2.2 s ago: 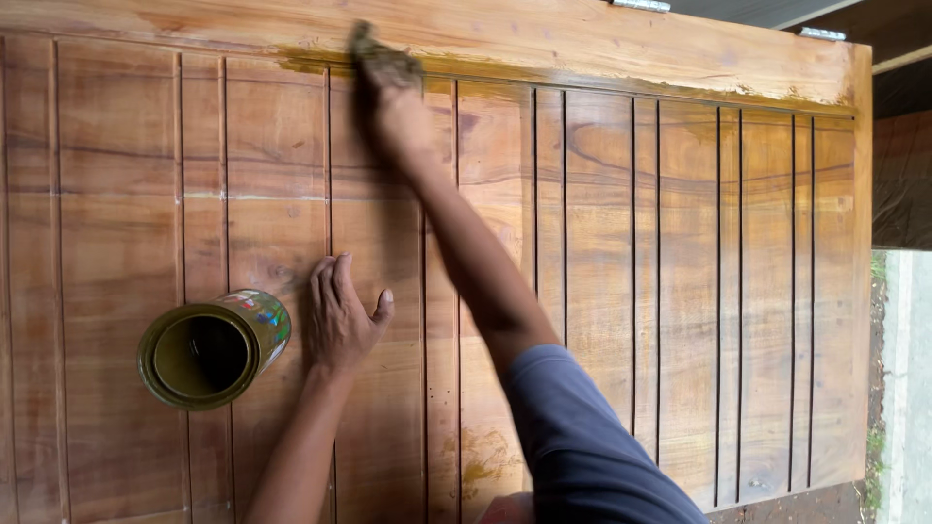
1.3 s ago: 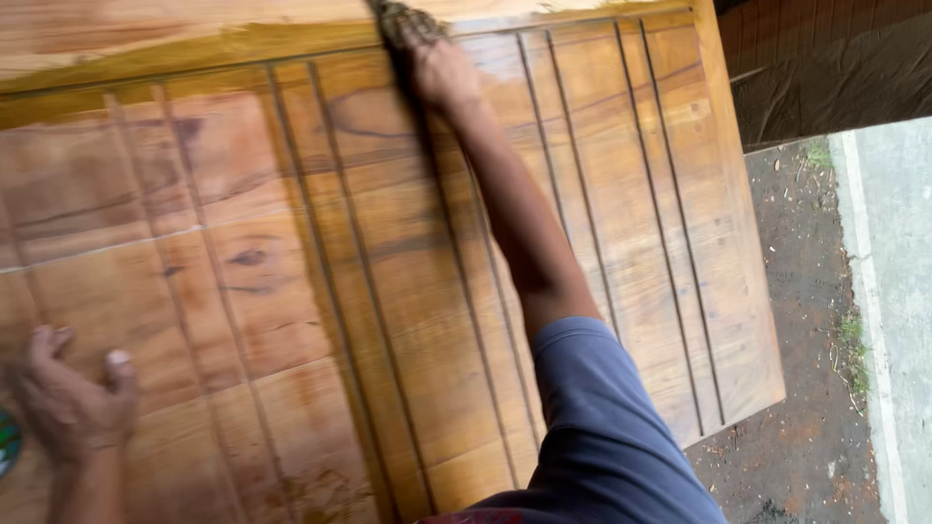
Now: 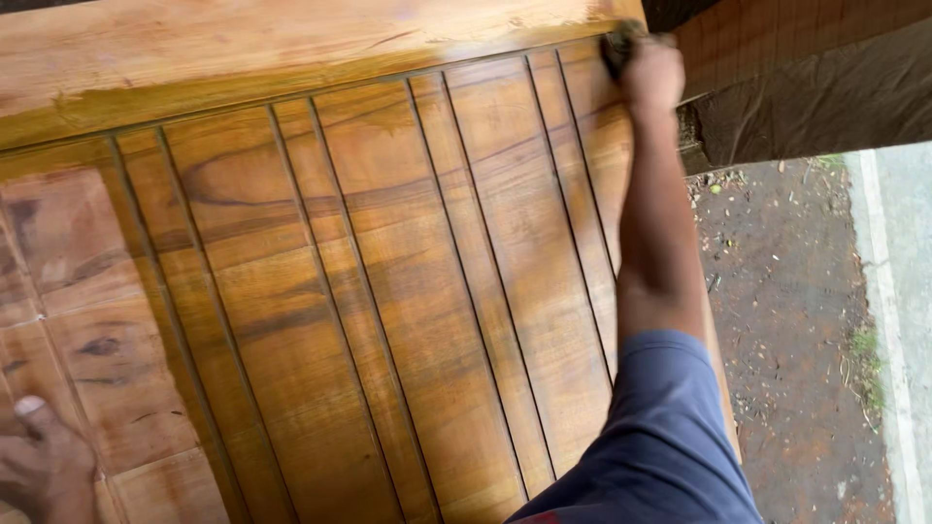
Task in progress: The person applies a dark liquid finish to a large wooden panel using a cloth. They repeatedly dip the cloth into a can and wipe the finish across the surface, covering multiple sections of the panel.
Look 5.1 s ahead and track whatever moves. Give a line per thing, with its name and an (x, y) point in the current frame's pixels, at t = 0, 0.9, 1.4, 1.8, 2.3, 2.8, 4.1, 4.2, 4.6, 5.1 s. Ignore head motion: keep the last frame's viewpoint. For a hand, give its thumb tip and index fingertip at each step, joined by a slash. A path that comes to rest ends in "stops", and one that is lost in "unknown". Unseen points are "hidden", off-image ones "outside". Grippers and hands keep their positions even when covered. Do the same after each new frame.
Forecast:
stained brown cloth: (626, 48) (492, 53) (336, 108) (327, 212) (302, 225) (258, 219) outside outside outside (718, 519)
left hand: (36, 407)/(29, 437) (39, 395)/outside (49, 390)/outside (52, 383)/outside (57, 380)/outside (57, 378)/outside (60, 428)/outside (114, 480)/(39, 480) outside outside
right hand: (635, 45)/(624, 31) (467, 70)/(488, 28) (350, 133)/(319, 95) (321, 254)/(295, 206) (304, 242)/(272, 198) (268, 251)/(239, 216) outside outside/(376, 516) outside (762, 505)/(767, 462)

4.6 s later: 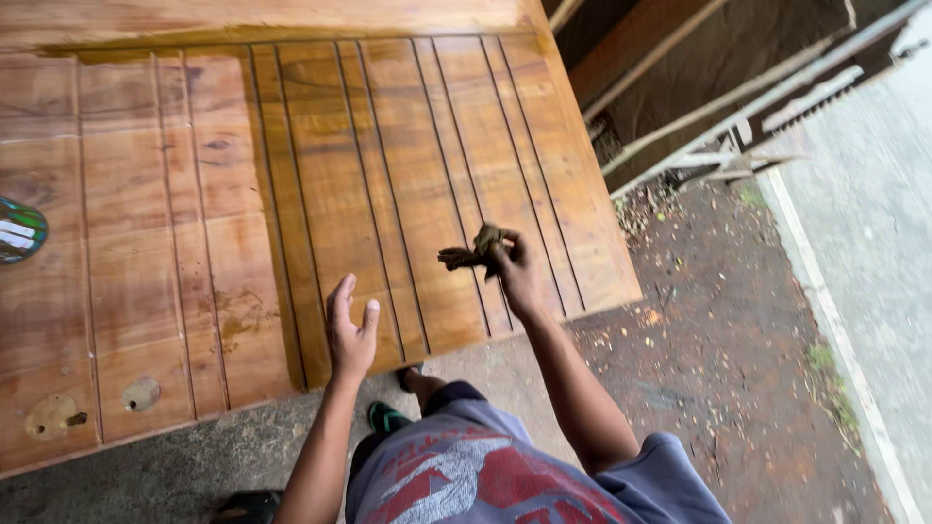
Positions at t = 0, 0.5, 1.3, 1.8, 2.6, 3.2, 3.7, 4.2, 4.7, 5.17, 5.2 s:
stained brown cloth: (478, 252) (580, 221) (572, 125) (560, 104) (493, 22) (458, 106) (417, 144) (357, 118) (303, 89) (438, 316) (445, 311)
left hand: (369, 302)/(347, 279) (328, 394)/(310, 380) (488, 428)/(464, 437) unknown
right hand: (492, 243)/(489, 235) (600, 203)/(602, 183) (601, 134)/(602, 111) (561, 123)/(547, 104) (508, 57)/(487, 50) (484, 108)/(473, 111) (453, 133)/(439, 137) (382, 105)/(366, 102) (329, 109)/(324, 112) (445, 297)/(425, 306) (447, 291)/(426, 298)

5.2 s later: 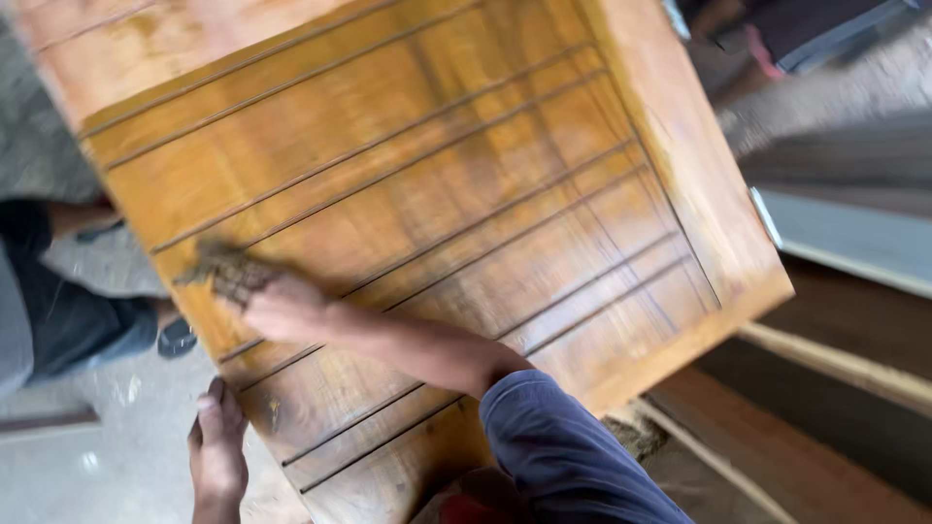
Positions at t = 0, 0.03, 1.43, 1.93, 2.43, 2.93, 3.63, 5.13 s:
stained brown cloth: (221, 269) (232, 278) (649, 273) (655, 311) (629, 355) (505, 413) (321, 475) (196, 277)
left hand: (207, 394)/(223, 379) (207, 395)/(223, 379) (204, 416)/(229, 379) (192, 422)/(231, 385) (212, 432)/(256, 398) (216, 438)/(255, 397) outside/(63, 502) outside/(55, 194)
right hand: (265, 275)/(239, 250) (276, 277)/(252, 249) (606, 300)/(618, 279) (613, 337)/(630, 309) (615, 379)/(621, 352) (483, 466)/(478, 437) (322, 499)/(327, 468) (206, 313)/(208, 277)

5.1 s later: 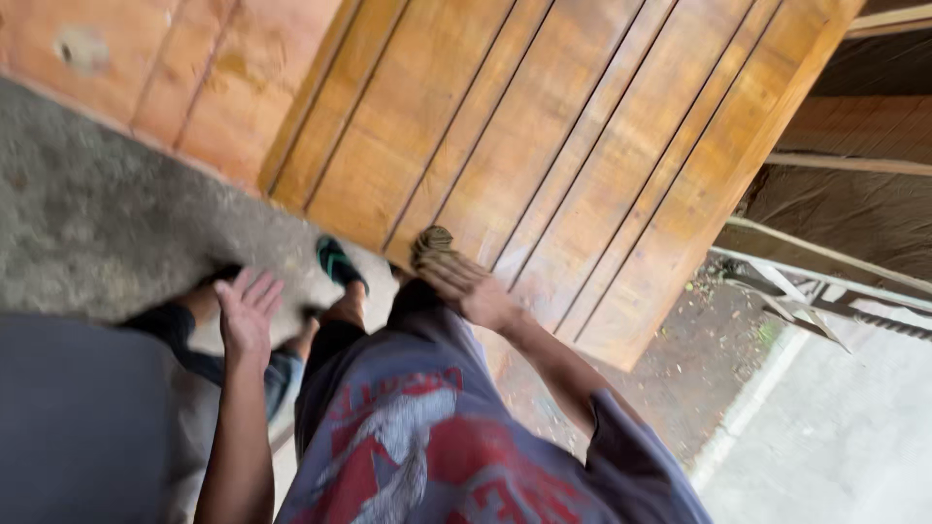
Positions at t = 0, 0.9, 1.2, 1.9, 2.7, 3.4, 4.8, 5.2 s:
stained brown cloth: (433, 250) (480, 89) (502, 99) outside (469, 219) (431, 240) outside outside
left hand: (216, 283)/(250, 267) (109, 226)/(128, 244) outside (139, 59)/(118, 5) (142, 8)/outside (17, 4)/outside outside outside
right hand: (454, 271)/(437, 245) (510, 97)/(501, 79) (520, 99)/(521, 85) outside (440, 225)/(463, 195) (412, 250)/(429, 229) outside outside

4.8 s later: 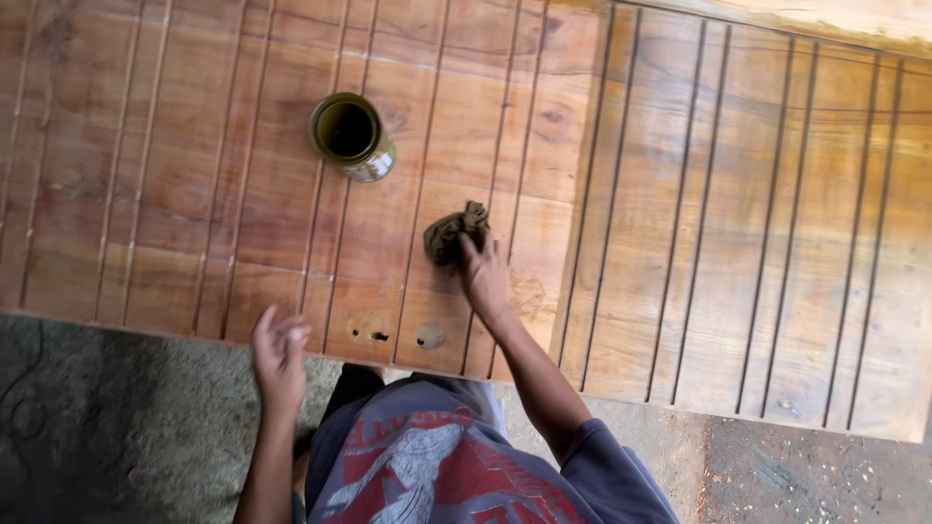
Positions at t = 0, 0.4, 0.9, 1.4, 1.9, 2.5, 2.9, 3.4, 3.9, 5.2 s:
stained brown cloth: (454, 234) (456, 232) (416, 231) (409, 240) (414, 247) (389, 251) (253, 247) (300, 253) (280, 251) (246, 248)
open can of wood finish: (352, 137) (352, 137) (357, 128) (306, 172) (267, 231) (265, 233) (250, 242) (248, 249) (241, 250) (217, 226)
left hand: (297, 329)/(275, 306) (345, 223)/(301, 187) (372, 165)/(321, 116) (324, 204)/(264, 158) (296, 260)/(229, 217) (289, 261)/(227, 208) (275, 273)/(214, 217) (278, 285)/(224, 228) (271, 281)/(213, 223) (251, 258)/(187, 194)
right hand: (462, 260)/(466, 227) (446, 256)/(460, 223) (405, 257)/(419, 238) (400, 255)/(416, 243) (407, 251)/(409, 229) (388, 258)/(390, 234) (273, 265)/(262, 243) (296, 266)/(295, 259) (291, 262)/(283, 240) (256, 257)/(241, 239)

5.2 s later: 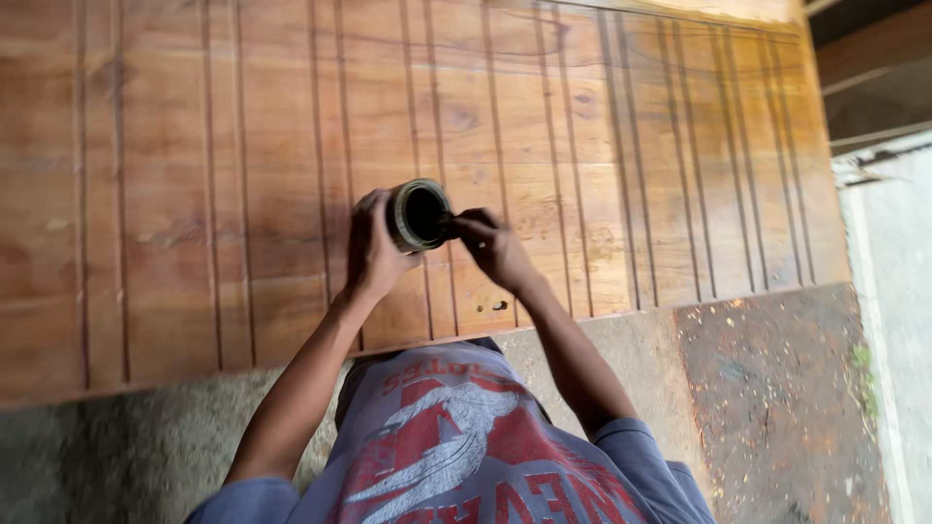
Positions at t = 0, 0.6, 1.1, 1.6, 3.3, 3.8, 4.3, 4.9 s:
stained brown cloth: (450, 227) (440, 213) (485, 217) (592, 209) hidden hidden (566, 76) (591, 232)
open can of wood finish: (414, 215) (407, 201) (380, 177) (337, 140) (351, 146) (351, 146) (351, 146) hidden
left hand: (421, 247)/(385, 192) (421, 229)/(373, 182) (399, 206)/(338, 170) (354, 196)/(283, 177) (494, 131)/(462, 103) (494, 130)/(459, 102) (489, 136)/(457, 107) (467, 151)/(442, 117)
right hand: (457, 233)/(448, 219) (446, 224)/(441, 206) (483, 221)/(481, 206) (589, 221)/(592, 207) unknown

